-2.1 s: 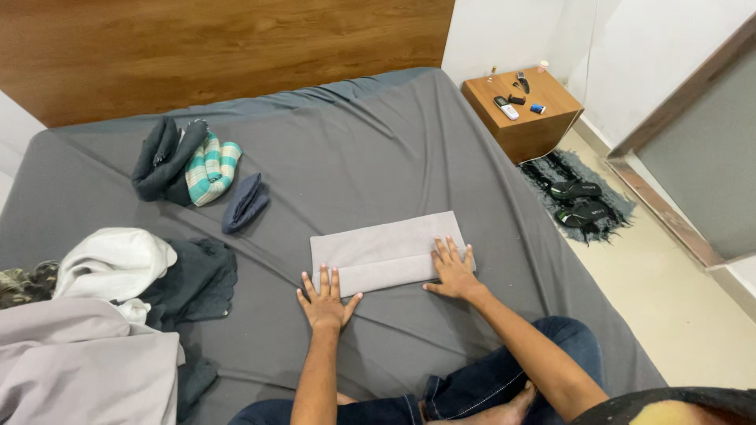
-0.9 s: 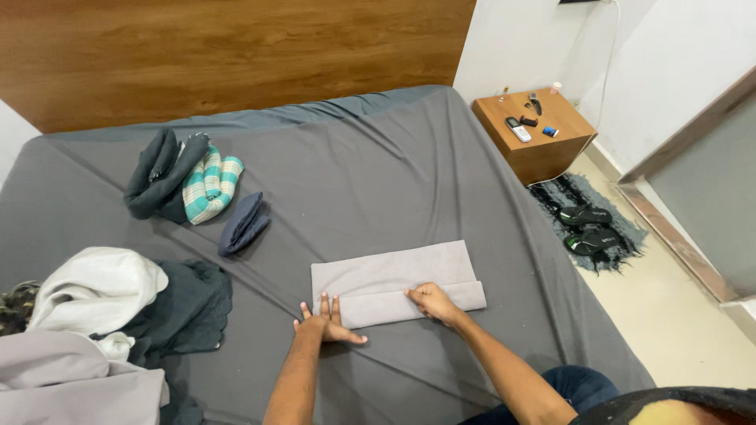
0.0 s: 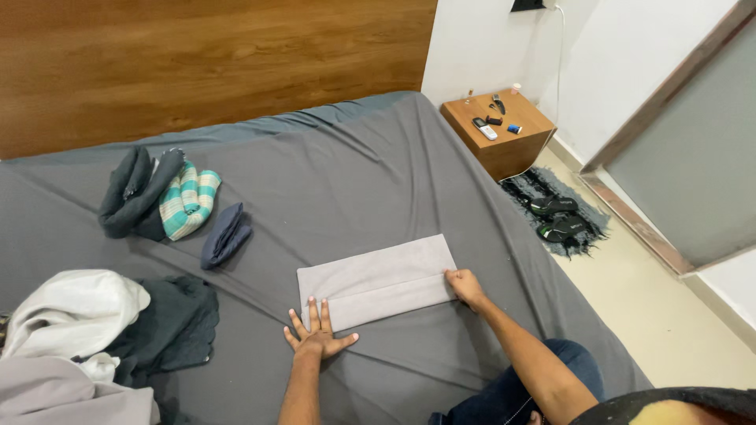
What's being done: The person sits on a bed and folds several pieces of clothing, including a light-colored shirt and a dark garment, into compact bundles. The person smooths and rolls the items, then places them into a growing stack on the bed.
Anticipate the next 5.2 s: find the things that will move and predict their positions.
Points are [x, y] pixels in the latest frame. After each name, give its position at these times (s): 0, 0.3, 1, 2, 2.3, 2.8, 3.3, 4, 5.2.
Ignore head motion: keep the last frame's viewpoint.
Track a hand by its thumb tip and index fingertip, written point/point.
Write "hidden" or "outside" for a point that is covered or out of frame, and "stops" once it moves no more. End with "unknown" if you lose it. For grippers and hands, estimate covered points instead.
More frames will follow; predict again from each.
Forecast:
light gray cloth: [378, 282] [376, 284] [380, 281] [385, 301] [383, 300] [386, 299] [383, 297] [374, 290] [388, 304]
left hand: [358, 338]/[323, 302] [361, 343]/[325, 306] [359, 335]/[324, 299] [324, 327]/[315, 319] [317, 319]/[294, 307] [364, 337]/[349, 299] [340, 321]/[340, 306] [314, 287]/[307, 282] [311, 332]/[313, 315]
right hand: [443, 269]/[454, 289] [445, 272]/[457, 289] [437, 281]/[455, 292] [451, 292]/[456, 280] [448, 286]/[462, 271] [372, 332]/[367, 299] [457, 299]/[447, 284] [439, 267]/[436, 245] [461, 292]/[454, 274]

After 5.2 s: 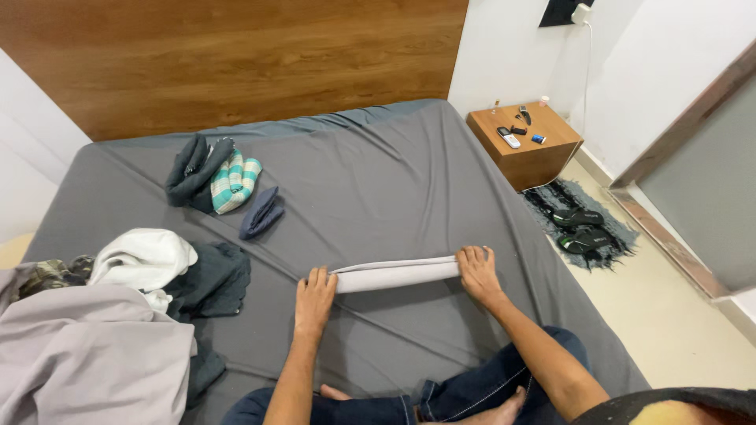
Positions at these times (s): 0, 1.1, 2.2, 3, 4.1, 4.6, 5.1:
light gray cloth: [396, 274] [393, 282] [399, 290] stops
left hand: [327, 292]/[330, 277] [338, 286]/[335, 266] [337, 298]/[344, 286] [368, 301]/[376, 284] [337, 298]/[332, 288] [343, 301]/[338, 296] [344, 293]/[322, 283]
right hand: [463, 270]/[458, 253] [448, 279]/[449, 273] [439, 288]/[442, 283] [406, 280]/[412, 282] [444, 288]/[448, 279] [442, 291]/[447, 289] [438, 290]/[443, 288]

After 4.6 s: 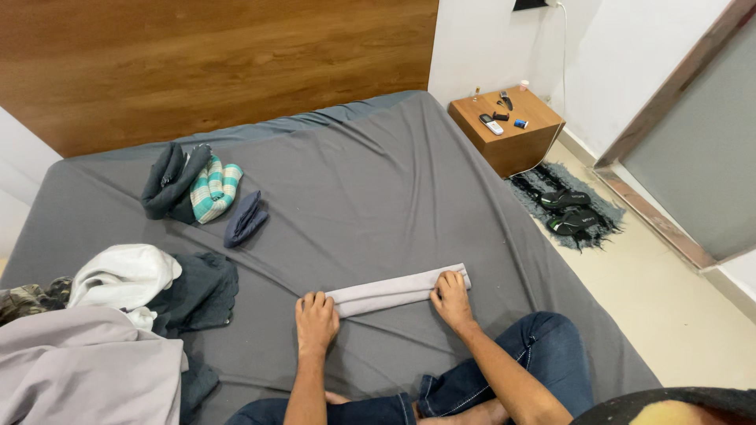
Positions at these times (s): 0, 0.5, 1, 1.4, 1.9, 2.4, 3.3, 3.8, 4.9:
light gray cloth: [387, 293] [386, 293] [395, 293] [392, 295] [394, 289] [408, 287] [407, 287] [411, 286] [420, 281]
left hand: [334, 308]/[329, 303] [335, 300]/[312, 292] [340, 304]/[311, 295] [336, 298]/[315, 301] [350, 279]/[347, 271] [373, 297]/[376, 274] [376, 287]/[369, 270] [389, 289]/[378, 270] [399, 305]/[387, 268]
right hand: [434, 290]/[438, 288] [429, 290]/[434, 288] [373, 261]/[368, 245] [353, 292]/[360, 261] [362, 289]/[357, 266] [366, 308]/[375, 288] [380, 296]/[376, 288] [384, 301]/[381, 292] [392, 289]/[403, 283]

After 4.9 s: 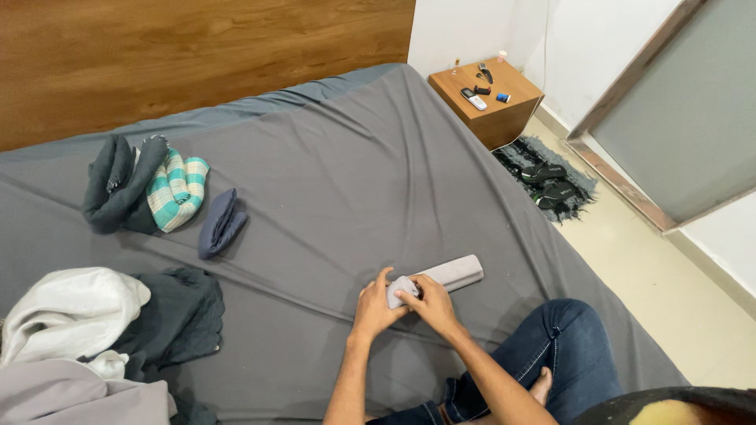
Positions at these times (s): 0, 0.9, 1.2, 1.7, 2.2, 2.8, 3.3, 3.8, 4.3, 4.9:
light gray cloth: [428, 281] [419, 283] [418, 282] [419, 282] [427, 279] [422, 276] [427, 277] [424, 286] [447, 279] [475, 253]
left hand: [407, 308]/[390, 269] [400, 290]/[390, 278] [396, 286]/[392, 280] [400, 289]/[395, 277] [406, 291]/[397, 276] [405, 281]/[378, 276] [411, 284]/[389, 282] [411, 293]/[382, 287] [444, 274]/[410, 263] [482, 266]/[464, 244]
right hand: [399, 293]/[409, 283] [409, 269]/[411, 275] [406, 282]/[411, 274] [421, 291]/[428, 274] [396, 255]/[396, 252] [412, 267]/[412, 270] [415, 265]/[413, 269] [446, 301]/[438, 270] [440, 312]/[440, 265] [485, 249]/[490, 239]

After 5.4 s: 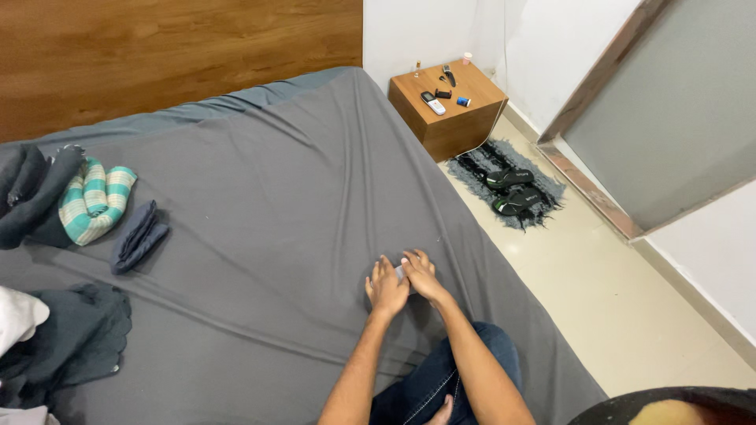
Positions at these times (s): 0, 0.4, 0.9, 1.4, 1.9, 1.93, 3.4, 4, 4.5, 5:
light gray cloth: [400, 275] [397, 284] [331, 314] [321, 307] [320, 300] [320, 299] [318, 313] [317, 319] [315, 344] [320, 319]
left hand: [409, 280]/[384, 256] [408, 282]/[377, 284] [326, 326]/[317, 282] [327, 335]/[303, 283] [323, 321]/[309, 295] [323, 321]/[309, 295] [293, 289]/[293, 291] [297, 297]/[298, 296] [311, 344]/[302, 315] [320, 337]/[305, 303]
right hand: [405, 261]/[405, 252] [407, 257]/[405, 247] [344, 336]/[322, 286] [322, 332]/[311, 278] [322, 312]/[315, 286] [322, 312]/[316, 287] [318, 293]/[327, 301] [317, 300]/[326, 310] [316, 372]/[315, 327] [329, 335]/[318, 309]

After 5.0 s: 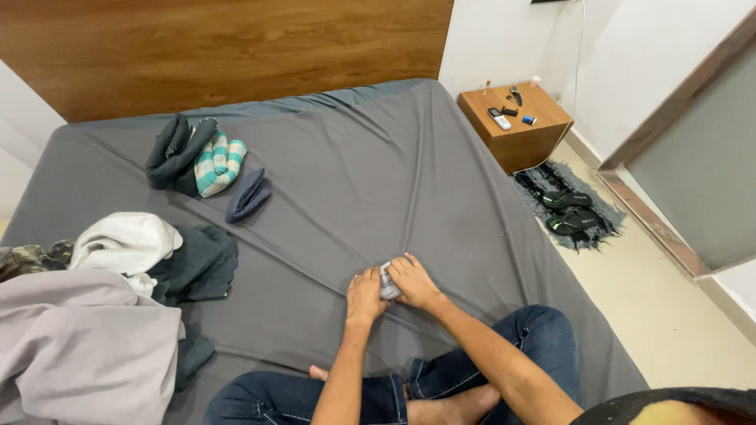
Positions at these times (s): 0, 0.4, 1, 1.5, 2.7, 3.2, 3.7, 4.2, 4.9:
light gray cloth: [389, 282] [393, 278] [385, 266] [374, 257] [222, 173] stops
left hand: [386, 298]/[377, 266] [392, 301]/[383, 266] [387, 294]/[379, 267] [379, 269]/[368, 263] [232, 176]/[210, 189] [235, 177]/[215, 192] [235, 181]/[210, 193] [230, 175]/[203, 188] [231, 286]/[214, 280]
right hand: [395, 297]/[389, 272] [392, 291]/[394, 266] [387, 287]/[387, 256] [420, 253]/[422, 250] [380, 258]/[390, 253] [379, 263]/[389, 259] [381, 261]/[390, 257] [374, 259]/[383, 253] [374, 260]/[388, 252]

